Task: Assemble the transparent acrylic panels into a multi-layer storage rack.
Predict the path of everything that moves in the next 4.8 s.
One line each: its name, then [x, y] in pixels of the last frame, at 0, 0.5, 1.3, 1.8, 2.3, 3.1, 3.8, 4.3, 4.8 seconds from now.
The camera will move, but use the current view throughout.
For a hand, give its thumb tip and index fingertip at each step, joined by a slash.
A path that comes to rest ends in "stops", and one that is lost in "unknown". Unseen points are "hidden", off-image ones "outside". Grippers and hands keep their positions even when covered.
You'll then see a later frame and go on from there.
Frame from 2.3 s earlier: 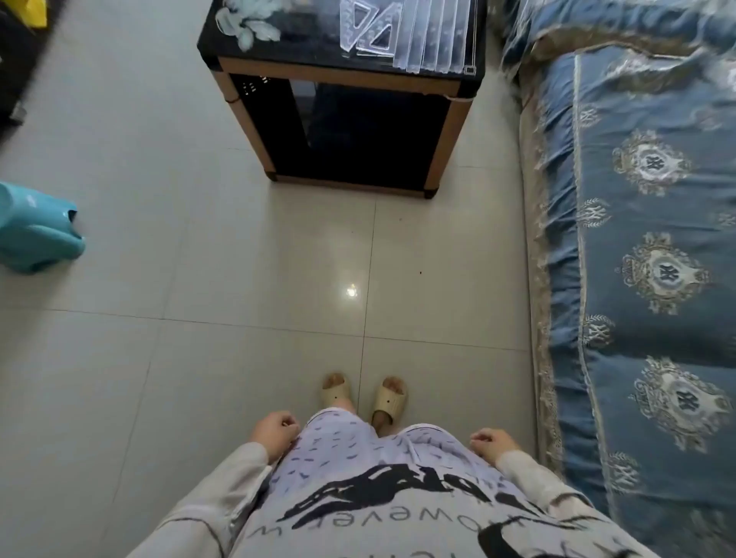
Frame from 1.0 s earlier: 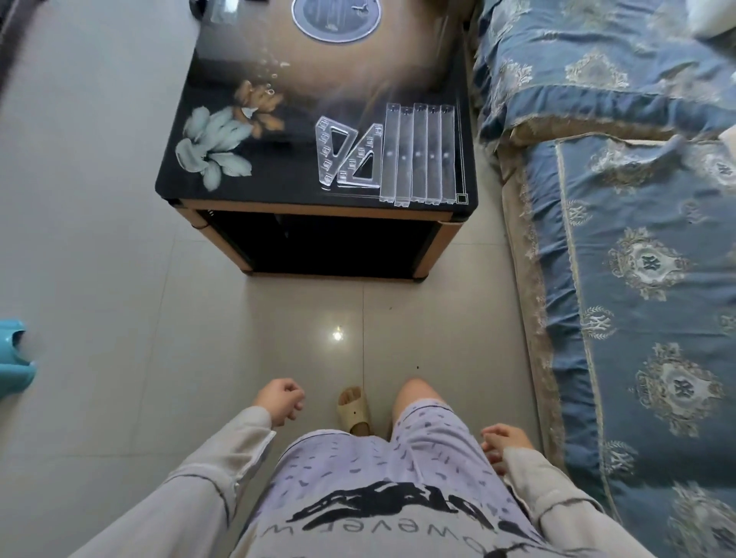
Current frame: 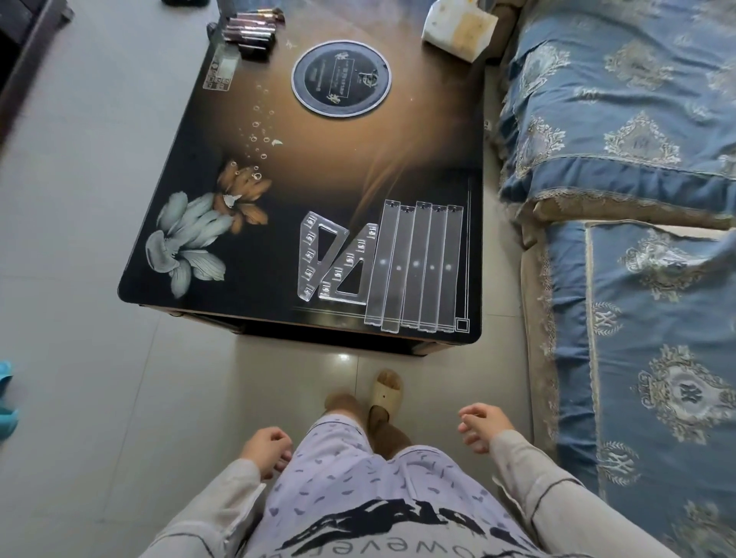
clear triangular acrylic side panel: [319, 253] [319, 253] [318, 237] [308, 249] [319, 256] [294, 253] [307, 240] [310, 236] [312, 186]
clear triangular acrylic side panel: [352, 270] [352, 270] [352, 270] [352, 270] [352, 270] [353, 270] [344, 258] [348, 245] [352, 229]
left hand: [279, 447]/[287, 451] [305, 384]/[311, 384] [296, 257]/[294, 250] [304, 249]/[309, 246] [309, 275]/[309, 280] [296, 274]/[302, 277] [310, 265]/[315, 267] [316, 258]/[304, 269] [316, 237]/[303, 210]
right hand: [468, 421]/[462, 418] [444, 392]/[437, 387] [314, 255]/[317, 245] [309, 252]/[305, 259] [337, 276]/[329, 271] [368, 262]/[373, 268] [332, 266]/[324, 280] [334, 263]/[349, 268] [375, 238]/[371, 243]

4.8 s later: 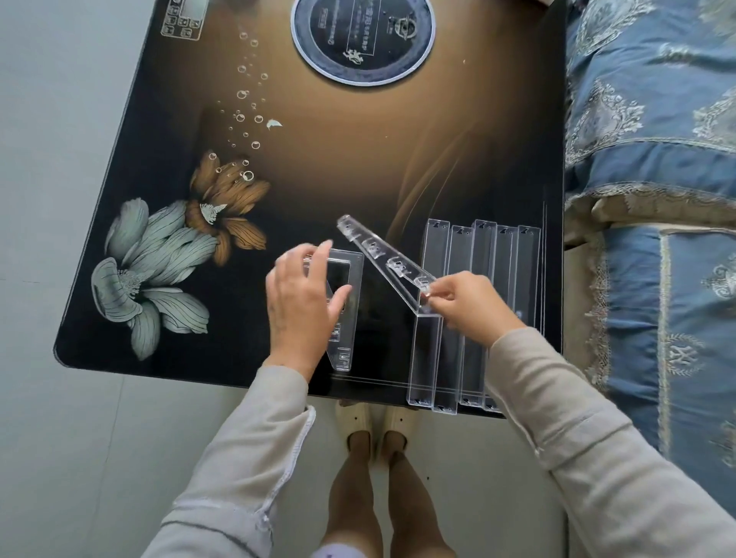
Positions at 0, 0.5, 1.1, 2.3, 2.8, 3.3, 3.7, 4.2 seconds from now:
clear triangular acrylic side panel: [391, 267] [390, 299] [265, 273] [275, 260] [237, 249] [234, 252] [237, 252] [226, 254]
long clear acrylic shelf: [428, 318] [428, 318] [429, 306] [363, 274] [346, 310] [341, 318] [340, 320] [336, 324]
left hand: [343, 288]/[322, 247] [360, 328]/[373, 312] [258, 302]/[270, 297] [277, 281]/[293, 278] [236, 269]/[251, 269] [231, 273]/[245, 274] [229, 273]/[244, 275] [221, 276]/[238, 281]
right hand: [431, 292]/[421, 294] [408, 278]/[398, 264] [418, 302]/[424, 310] [364, 270]/[356, 273] [341, 321]/[336, 281] [340, 330]/[324, 297] [331, 331]/[315, 296] [329, 332]/[312, 298]

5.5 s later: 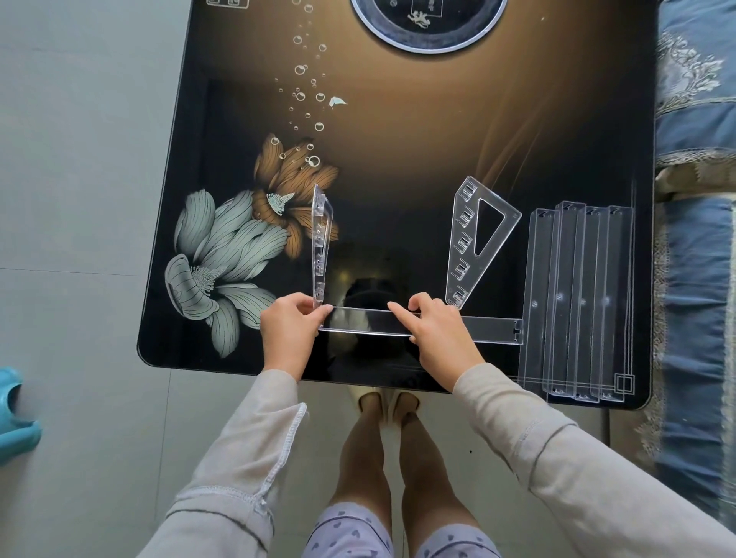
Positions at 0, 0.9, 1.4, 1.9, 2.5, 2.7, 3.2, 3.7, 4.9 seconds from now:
clear triangular acrylic side panel: [477, 234] [477, 234] [491, 237] [517, 263] [518, 268] [515, 270] [520, 272] [510, 269] [513, 268]
clear triangular acrylic side panel: [321, 247] [305, 258] stops
long clear acrylic shelf: [421, 326] [394, 332] [391, 332] [400, 329] stops
long clear acrylic shelf: [537, 299] [537, 299] [537, 299] [537, 299] [537, 299] [537, 299] [537, 299] [537, 299] [504, 304]
left hand: [330, 303]/[324, 308] [385, 361]/[386, 319] [432, 374]/[440, 331] [437, 356]/[446, 324] [439, 358]/[449, 325] [439, 360]/[449, 327] [439, 362]/[450, 332] [437, 365]/[448, 333] [507, 281]/[517, 278]
right hand: [420, 330]/[389, 292] [406, 337]/[403, 299] [446, 258]/[479, 242] [524, 278]/[514, 271] [512, 285]/[511, 290] [511, 283]/[513, 290] [513, 284]/[516, 290] [496, 326]/[495, 332] [547, 351]/[554, 358]

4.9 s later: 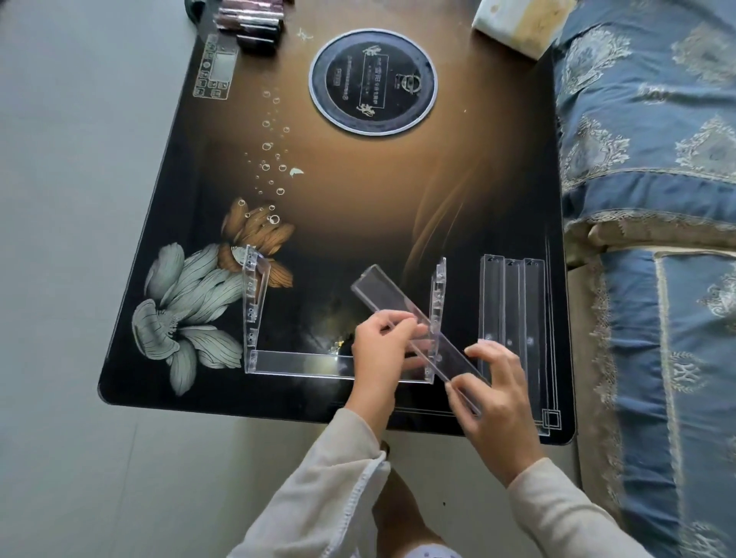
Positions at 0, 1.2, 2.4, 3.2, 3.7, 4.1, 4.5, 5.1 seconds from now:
long clear acrylic shelf: [421, 342] [347, 337] [350, 343] stops
left hand: [414, 321]/[419, 318] [247, 349]/[253, 331] [247, 344]/[260, 337] [253, 337]/[261, 340] [256, 331]/[258, 340] stops
right hand: [453, 383]/[459, 388] [340, 362]/[331, 329] [340, 357]/[333, 327] [334, 353]/[328, 321] [340, 353]/[333, 323] [399, 354]/[407, 336] [444, 350]/[445, 342] [444, 348]/[444, 348]

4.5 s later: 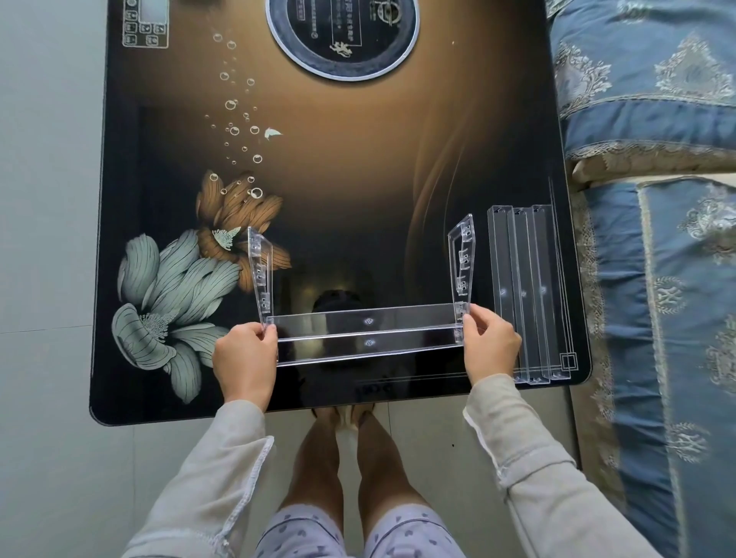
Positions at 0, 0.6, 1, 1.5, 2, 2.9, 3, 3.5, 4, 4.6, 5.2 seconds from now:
long clear acrylic shelf: [504, 292] [504, 292] [504, 292] [515, 277] [376, 284] [371, 292] stops
left hand: [270, 320]/[270, 331] [270, 321]/[270, 329] [273, 321]/[270, 332] [261, 308]/[263, 297] [259, 304]/[259, 287] [258, 308]/[262, 292] [258, 309]/[264, 292] [265, 293]/[266, 299] [265, 290]/[265, 308] stops
right hand: [468, 314]/[467, 304] [467, 311]/[466, 310] [496, 303]/[491, 304] [507, 280]/[505, 290] [389, 316]/[383, 281] [370, 304]/[352, 274] [370, 304]/[352, 274] [368, 305]/[350, 273] [369, 301]/[351, 272] [485, 283]/[490, 274] [472, 279]/[467, 279]

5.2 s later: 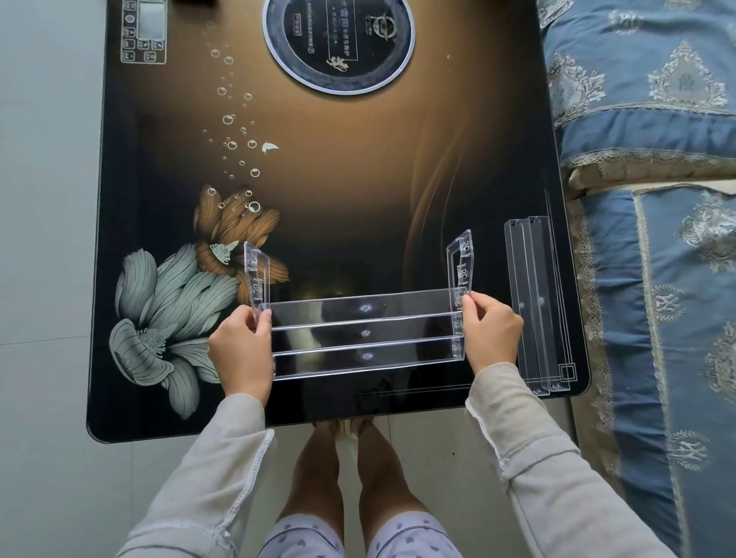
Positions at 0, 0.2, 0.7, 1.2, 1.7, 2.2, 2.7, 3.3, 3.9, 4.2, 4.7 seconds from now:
long clear acrylic shelf: [523, 305] [523, 305] [523, 305] [525, 303] [545, 277] [361, 288] [353, 284] [346, 286] [349, 282] [354, 282] [357, 283]
left hand: [263, 306]/[262, 324] [263, 307]/[262, 325] [263, 309]/[262, 326] [267, 309]/[265, 314] [256, 308]/[255, 300] [244, 294]/[246, 278] [242, 301]/[251, 283] [246, 292]/[248, 286] [250, 287]/[254, 294] stops
right hand: [469, 293]/[465, 292] [469, 296]/[468, 290] [463, 301]/[460, 294] [516, 292]/[519, 297] [534, 277]/[533, 284] [372, 309]/[353, 271] [363, 307]/[343, 274] [350, 300]/[333, 270] [453, 285]/[469, 265] [470, 276]/[470, 267] [470, 273]/[471, 269]

